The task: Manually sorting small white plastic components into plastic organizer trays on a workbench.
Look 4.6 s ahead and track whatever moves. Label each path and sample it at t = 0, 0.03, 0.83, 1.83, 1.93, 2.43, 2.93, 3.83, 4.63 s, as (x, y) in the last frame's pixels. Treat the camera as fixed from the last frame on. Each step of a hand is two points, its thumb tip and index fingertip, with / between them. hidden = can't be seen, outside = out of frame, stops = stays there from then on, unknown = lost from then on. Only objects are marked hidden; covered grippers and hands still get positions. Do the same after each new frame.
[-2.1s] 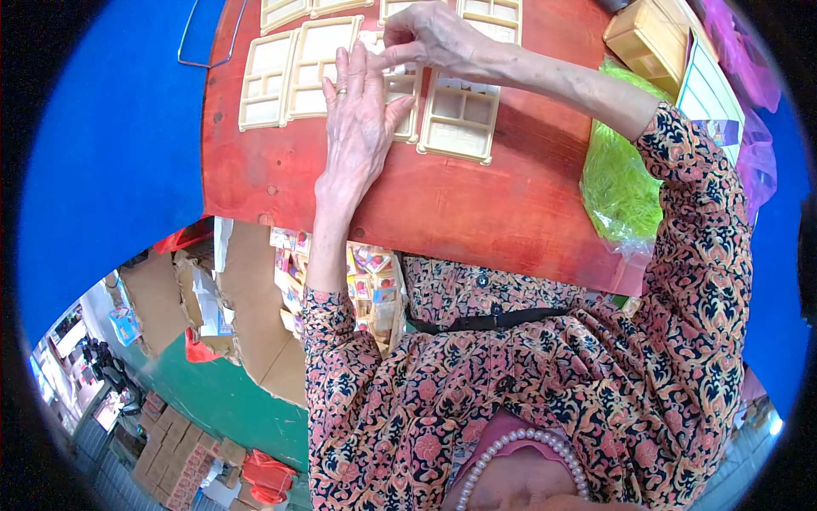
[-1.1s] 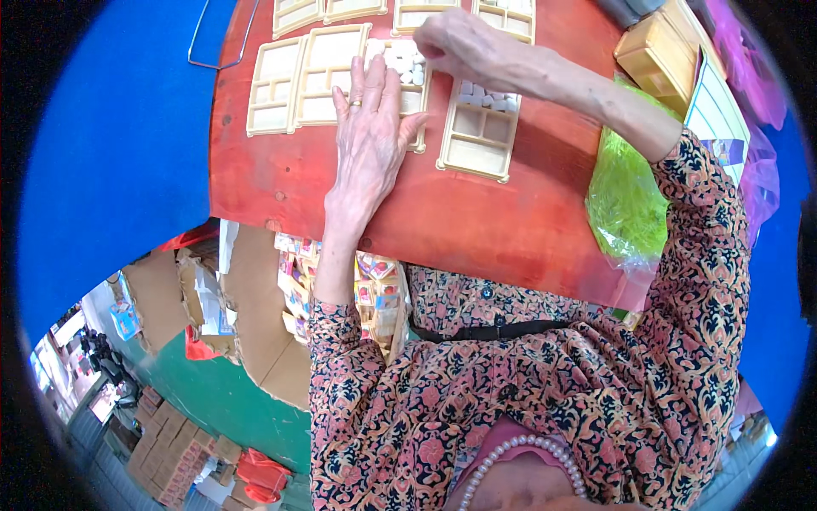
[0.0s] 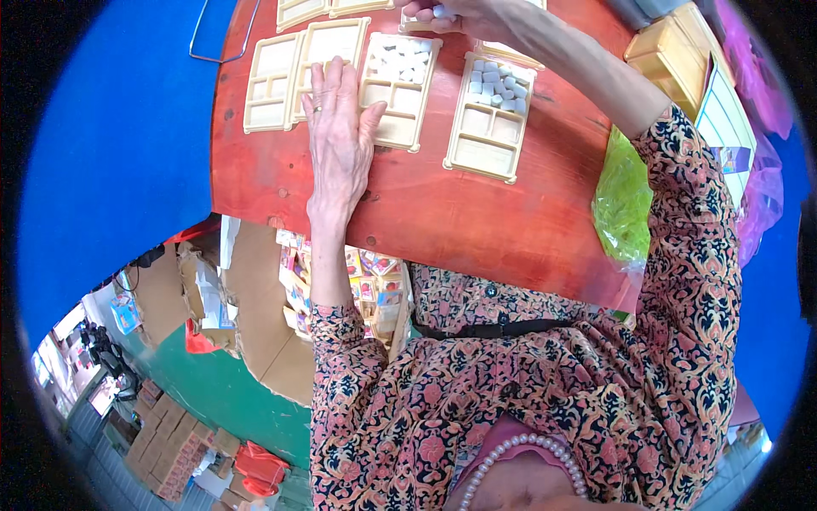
beige plastic organizer tray: (396, 92) (396, 92) (385, 93) (377, 107) (374, 109) (373, 108) (370, 109) (364, 111) (370, 108)
right hand: outside/(406, 5) outside (375, 66)/(378, 56) (369, 8)/(373, 19) (374, 16)/(377, 27) (392, 25)/(393, 38) (375, 37)/(370, 43) (362, 69)/(360, 63) (369, 50)/(368, 44)

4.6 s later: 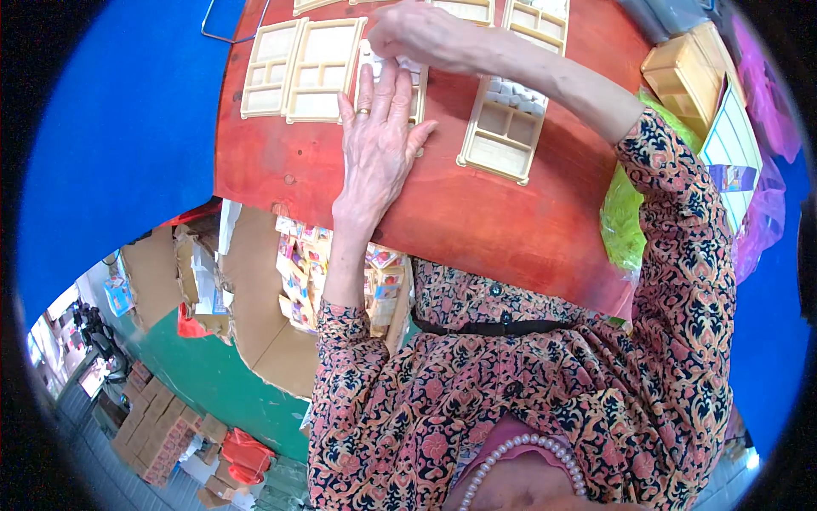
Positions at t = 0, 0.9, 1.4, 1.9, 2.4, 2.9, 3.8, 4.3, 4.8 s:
beige plastic organizer tray: (391, 96) (381, 96) (377, 92) (361, 103) (382, 95) (363, 101) (377, 121) stops
left hand: (430, 125)/(407, 71) (421, 101)/(384, 52) (431, 108)/(388, 49) (420, 127)/(376, 65) (414, 114)/(364, 53) (408, 126)/(370, 70) (358, 96)/(349, 91) (348, 96)/(341, 91) (347, 94)/(344, 85)
right hand: (393, 39)/(393, 32) (405, 47)/(402, 36) (401, 56)/(401, 50) (396, 59)/(394, 53) outside unknown

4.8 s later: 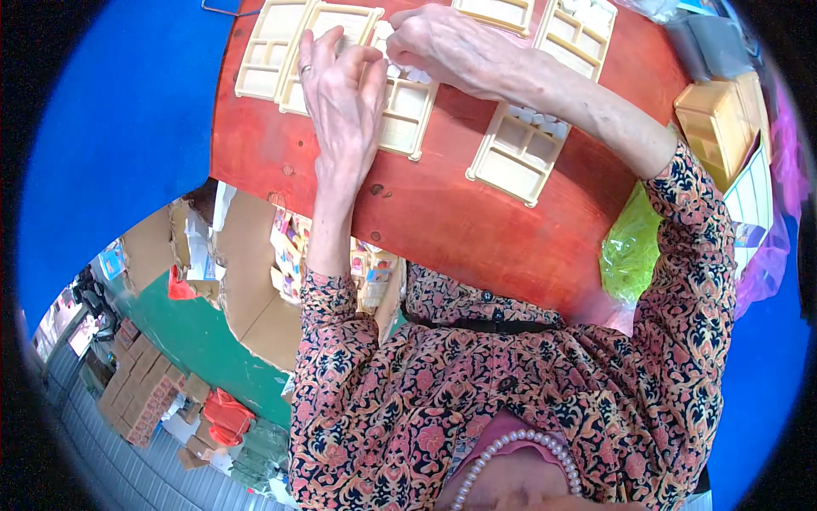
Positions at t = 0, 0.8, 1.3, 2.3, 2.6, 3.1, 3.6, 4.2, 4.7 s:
beige plastic organizer tray: (403, 93) (401, 91) (386, 91) (386, 83) (398, 77) (391, 79) stops
beige plastic organizer tray: (494, 8) (494, 8) (494, 8) (494, 8) (494, 8) (494, 8) (466, 1) outside outside
left hand: (376, 62)/(374, 53) (429, 100)/(388, 66) (433, 119)/(389, 62) (450, 98)/(411, 27) (460, 80)/(438, 7) outside outside outside outside

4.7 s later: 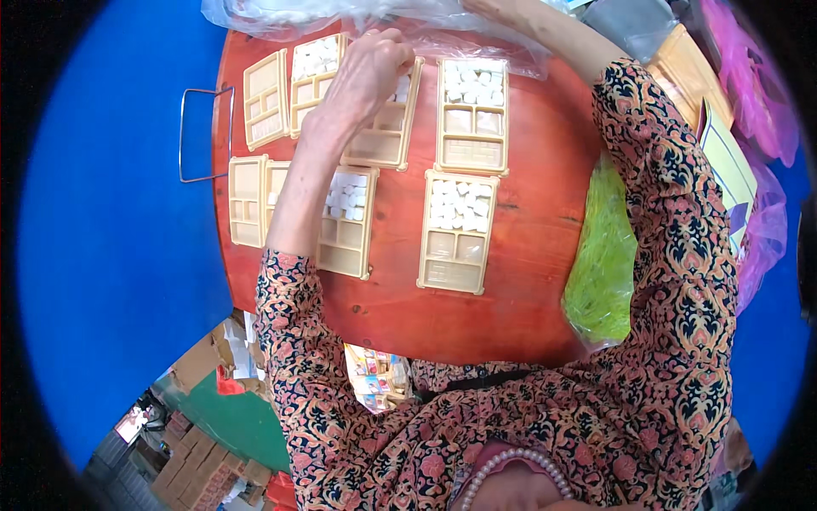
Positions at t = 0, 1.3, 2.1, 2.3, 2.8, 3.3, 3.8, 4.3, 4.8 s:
beige plastic organizer tray: (384, 112) (383, 135) stops
beige plastic organizer tray: (266, 100) (266, 100) (259, 119) (272, 102) (264, 101) (250, 143) (227, 156) stops
handful of small white plastic pieces: hidden outside outside outside outside (233, 33) (213, 134) (205, 147) (213, 146)
left hand: (396, 63)/(401, 62) (302, 200)/(290, 188) (256, 153)/(247, 144) (269, 128)/(257, 120) (266, 131)/(255, 117) (248, 156)/(236, 140) (197, 116)/(226, 92) (238, 119)/(231, 104) (244, 126)/(236, 117)
right hand: outside outside (451, 0)/outside outside outside outside (234, 86)/(243, 86) (238, 104)/(242, 91) (243, 103)/(243, 85)

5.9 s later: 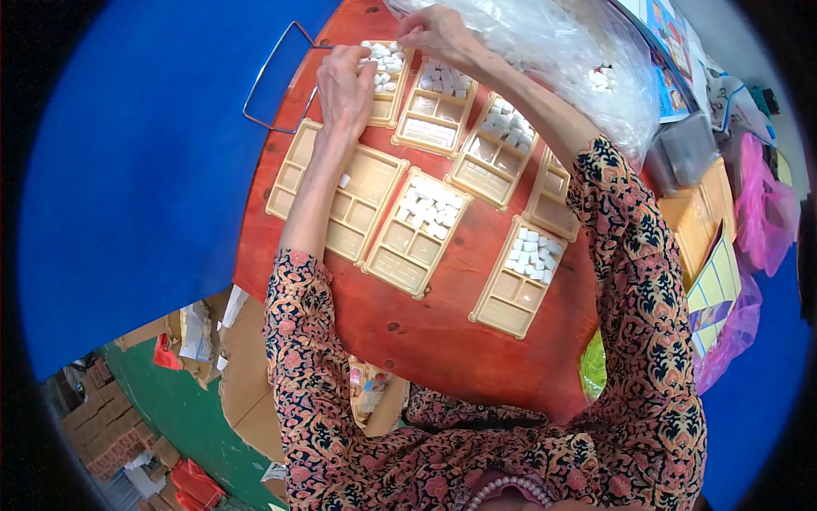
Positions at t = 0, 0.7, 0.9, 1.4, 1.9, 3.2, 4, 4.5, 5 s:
left hand: (382, 55)/(380, 50) (368, 45)/(366, 38) (378, 63)/(371, 57) (392, 76)/(384, 68) (395, 83)/(386, 73) (382, 167)/(377, 157) (322, 194)/(329, 181) (336, 190)/(336, 175) (348, 187)/(346, 169)
right hand: (416, 32)/(413, 30) (396, 47)/(402, 39) (393, 50)/(395, 40) (403, 51)/(402, 44) (400, 73)/(398, 62) (436, 137)/(434, 127) (343, 199)/(334, 188) (354, 185)/(336, 181) (345, 147)/(332, 137)

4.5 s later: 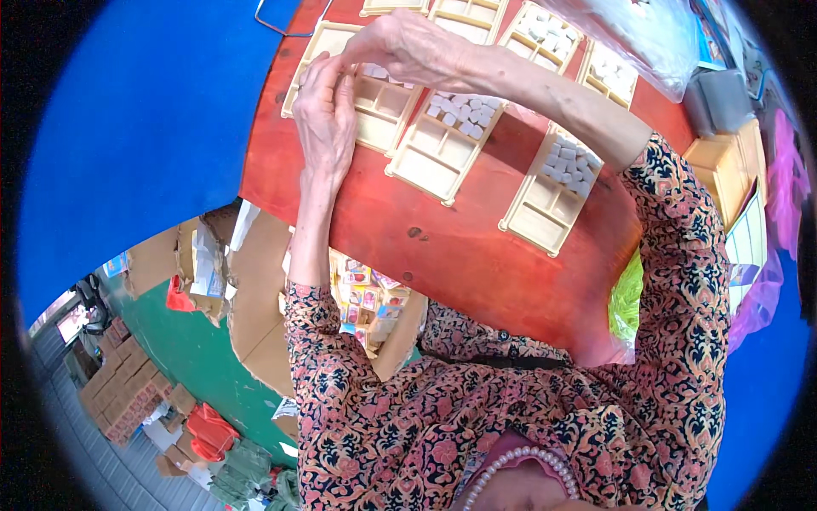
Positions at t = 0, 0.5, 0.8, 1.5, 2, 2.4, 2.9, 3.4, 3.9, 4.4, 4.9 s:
handful of small white plastic pieces: hidden hidden hidden hidden hidden hidden hidden hidden hidden (303, 21) (273, 42)
left hand: (347, 73)/(346, 59) (360, 70)/(359, 52) (365, 68)/(367, 52) (387, 89)/(381, 66) (437, 61)/(434, 18) (427, 54)/(421, 14) (432, 51)/(427, 14) (414, 77)/(408, 45) (359, 92)/(349, 72) (278, 102)/(270, 90) (270, 83)/(263, 65)
right hand: (367, 65)/(347, 62) (358, 21)/(343, 16) (348, 9)/(332, 10) unknown

